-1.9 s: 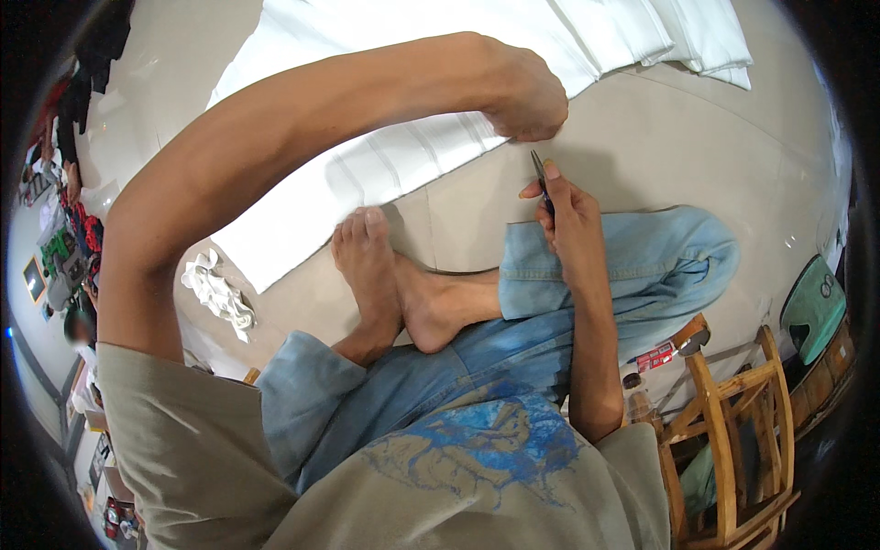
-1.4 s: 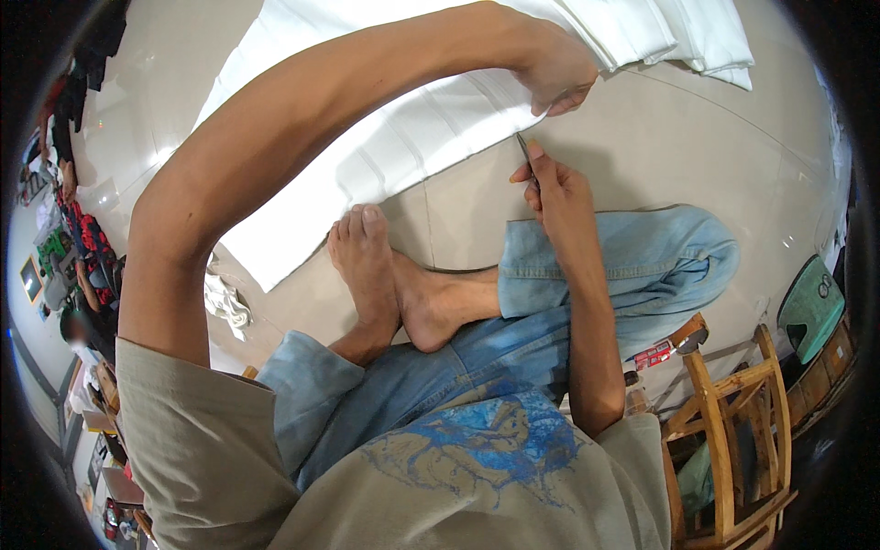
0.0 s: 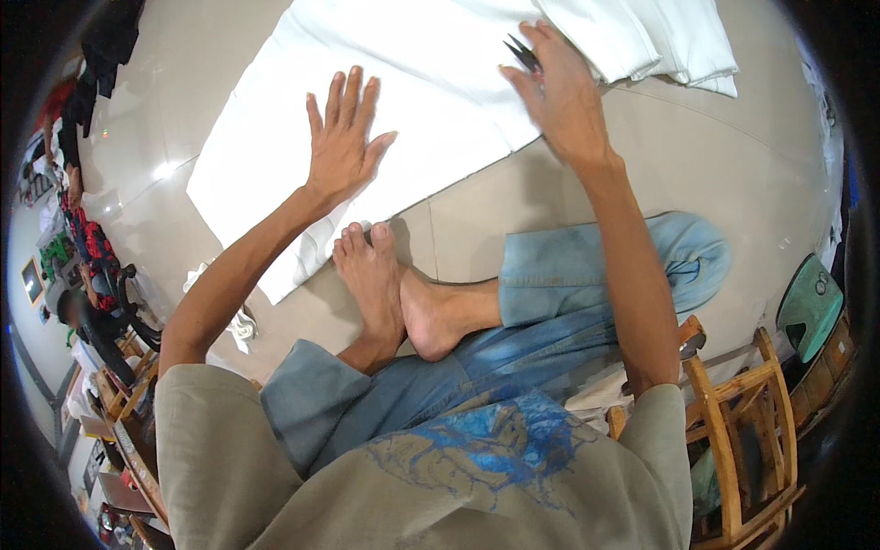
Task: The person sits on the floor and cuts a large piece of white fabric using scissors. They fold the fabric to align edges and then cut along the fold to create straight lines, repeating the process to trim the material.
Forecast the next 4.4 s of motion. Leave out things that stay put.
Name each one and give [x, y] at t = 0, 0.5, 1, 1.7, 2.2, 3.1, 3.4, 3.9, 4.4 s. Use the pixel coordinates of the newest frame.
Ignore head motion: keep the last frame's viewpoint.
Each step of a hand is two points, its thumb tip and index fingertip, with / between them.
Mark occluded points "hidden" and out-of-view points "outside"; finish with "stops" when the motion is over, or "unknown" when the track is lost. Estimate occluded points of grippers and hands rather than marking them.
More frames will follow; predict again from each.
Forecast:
white pleated fabric: [447, 82] [444, 72] [463, 86] [466, 90] [466, 92] [459, 105] [461, 100] [456, 103] [453, 108]
black and red thread snips: [525, 56] [650, 109] [577, 161] [575, 154] [576, 154] [544, 181] [541, 167] [539, 167] [547, 184]
left hand: [395, 133]/[378, 78] [515, 74]/[557, 61] [557, 104]/[566, 104] [570, 102]/[566, 101] [568, 101]/[569, 99] [528, 117]/[540, 124] [534, 118]/[538, 115] [536, 116]/[543, 114] [527, 117]/[537, 128]
right hand: [511, 63]/[533, 28] [659, 84]/[624, 105] [582, 131]/[557, 165] [575, 123]/[560, 161] [574, 123]/[560, 162] [546, 159]/[530, 195] [540, 146]/[526, 182] [536, 146]/[529, 185] [547, 161]/[531, 197]

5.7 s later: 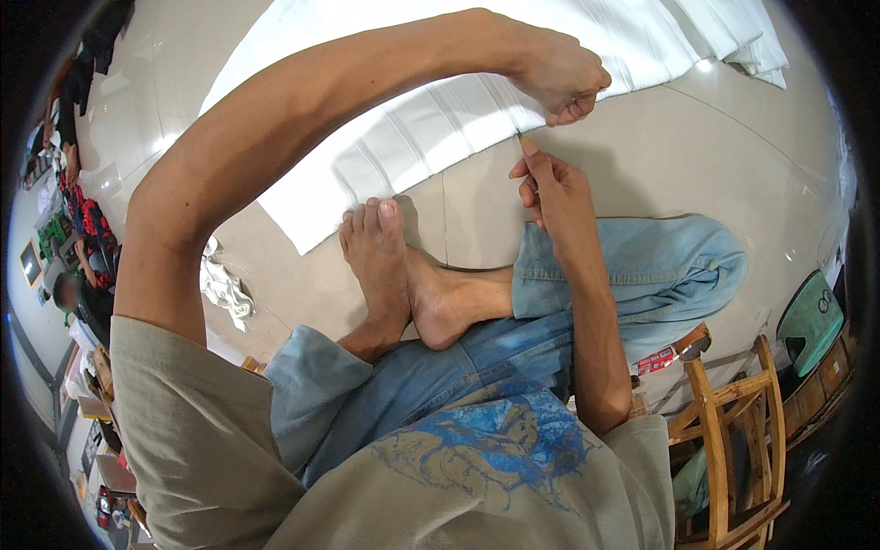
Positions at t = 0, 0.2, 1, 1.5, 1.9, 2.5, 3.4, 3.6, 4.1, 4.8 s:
white pleated fabric: [454, 94] [455, 93] [455, 73] [497, 30] [489, 14] [488, 56] [482, 70] [478, 64] [472, 74] [473, 80]
black and red thread snips: [531, 169] [531, 169] [584, 183] [625, 50] [602, 163] [571, 150] [569, 150] [584, 177] [541, 169] [541, 165]
left hand: [544, 107]/[547, 109] [546, 110]/[547, 109] [537, 95]/[567, 74] [463, 72]/[471, 21] [549, 93]/[584, 104] [565, 91]/[564, 94] [567, 95]/[566, 95] [547, 95]/[559, 104] [540, 113]/[538, 110] [547, 113]/[545, 108]
right hand: [530, 145]/[517, 181] [529, 145]/[516, 180] [550, 154]/[552, 178] [599, 41]/[616, 41] [619, 129]/[583, 162] [575, 118]/[557, 164] [573, 124]/[561, 168] [588, 150]/[566, 189] [543, 145]/[527, 189] [540, 137]/[532, 183]

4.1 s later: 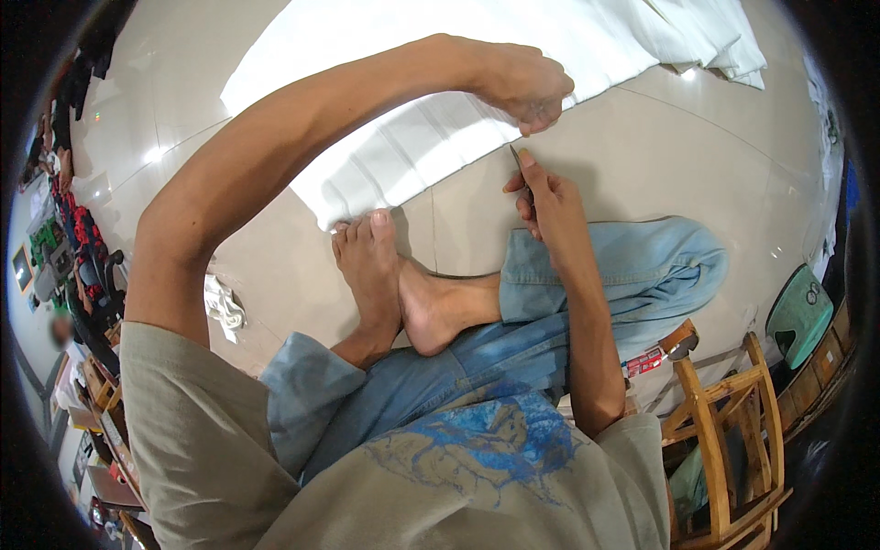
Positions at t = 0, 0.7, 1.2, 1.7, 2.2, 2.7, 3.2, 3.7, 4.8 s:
white pleated fabric: [461, 89] [461, 95] [484, 68] [531, 51] [518, 34] [518, 41] [514, 41] [503, 39] [502, 43]
black and red thread snips: [525, 179] [526, 175] [580, 154] [640, 55] [585, 165] [579, 157] [577, 156] [549, 191] [545, 177]
left hand: [525, 126]/[523, 123] [531, 126]/[529, 121] [467, 84]/[487, 36] [508, 61]/[531, 30] [557, 109]/[568, 109] [569, 105]/[567, 105] [567, 107]/[568, 106] [537, 132]/[538, 130] [543, 131]/[541, 127]
right hand: [527, 156]/[513, 198] [525, 148]/[517, 192] [547, 128]/[545, 132] [642, 34]/[629, 66] [586, 135]/[567, 173] [578, 130]/[565, 172] [576, 131]/[567, 172] [554, 165]/[536, 204] [544, 152]/[538, 195]

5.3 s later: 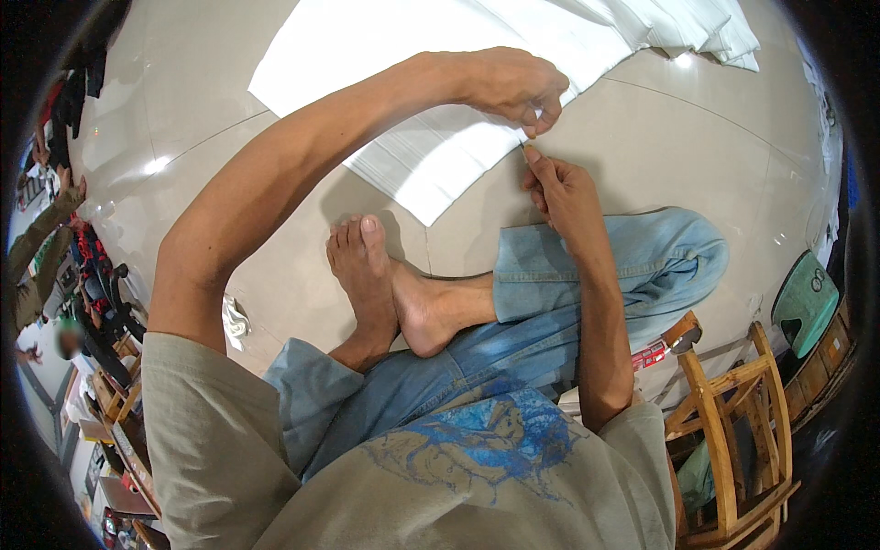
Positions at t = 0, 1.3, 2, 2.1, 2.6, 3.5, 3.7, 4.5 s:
black and red thread snips: [535, 175] [556, 201] [539, 180] [536, 180] [536, 179] [541, 180] [541, 181] [540, 204]
left hand: [530, 130]/[527, 123] [504, 130]/[524, 140] [531, 124]/[533, 116] [531, 124]/[532, 116] [532, 125]/[535, 117] [530, 124]/[534, 116] [530, 125]/[534, 118] [508, 147]/[514, 150]
right hand: [530, 149]/[530, 193] [555, 178]/[535, 211] [536, 157]/[527, 200] [534, 156]/[528, 199] [529, 155]/[529, 197] [529, 155]/[536, 194] [530, 156]/[537, 195] [537, 185]/[533, 223]

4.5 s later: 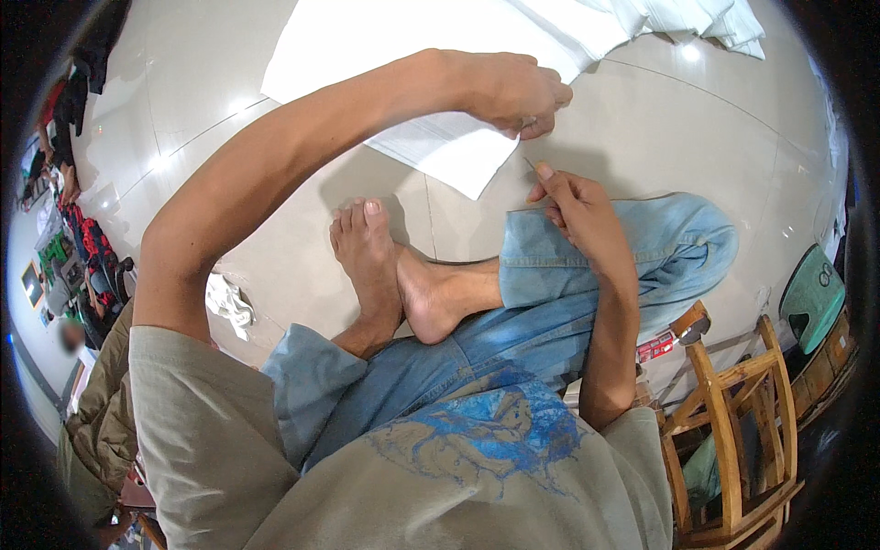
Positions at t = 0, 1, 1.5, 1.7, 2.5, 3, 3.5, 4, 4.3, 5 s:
white pleated fabric: [481, 34] [482, 41] [476, 43] [473, 42] outside [437, 12] outside outside [436, 12] [431, 9]
black and red thread snips: [546, 186] [537, 183] [533, 180] [534, 181] [668, 116] [670, 138] stops
left hand: [513, 130]/[519, 133] [508, 141]/[516, 130] [506, 142]/[515, 129] [507, 142]/[515, 130] [360, 147]/[359, 96] [345, 177]/[344, 149] [272, 110]/[277, 114] [265, 62]/[262, 72] [263, 61]/[263, 74] [242, 72]/[233, 77]
right hand: [543, 168]/[539, 207] [527, 164]/[534, 205] [523, 164]/[533, 202] [522, 163]/[534, 202] [667, 121]/[688, 117] [535, 114]/[542, 90] [512, 98]/[509, 79] [512, 56]/[512, 34] [505, 51]/[506, 29] [497, 54]/[497, 31]

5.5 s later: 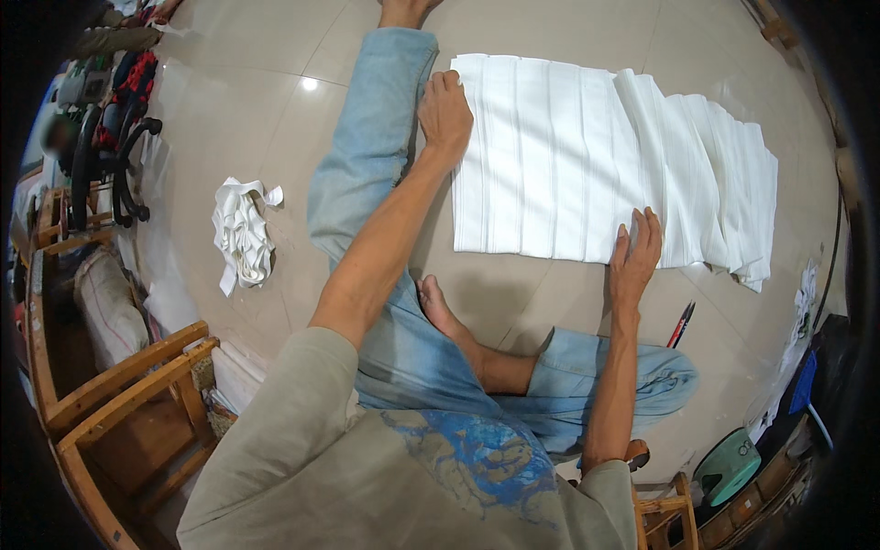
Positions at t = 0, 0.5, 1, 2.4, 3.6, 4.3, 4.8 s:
white pleated fabric: [608, 168] [636, 177] [654, 190] [642, 191] [642, 191] [631, 187] [624, 184]
left hand: [467, 89]/[460, 78] [559, 204]/[545, 159] [539, 223]/[544, 181] [584, 279]/[593, 230] [584, 257]/[586, 210] unknown
right hand: [627, 231]/[639, 214] [676, 207]/[681, 193] [589, 292]/[595, 279] [582, 305]/[587, 299] [608, 314]/[602, 301] [631, 386]/[634, 371] [583, 305]/[574, 317]

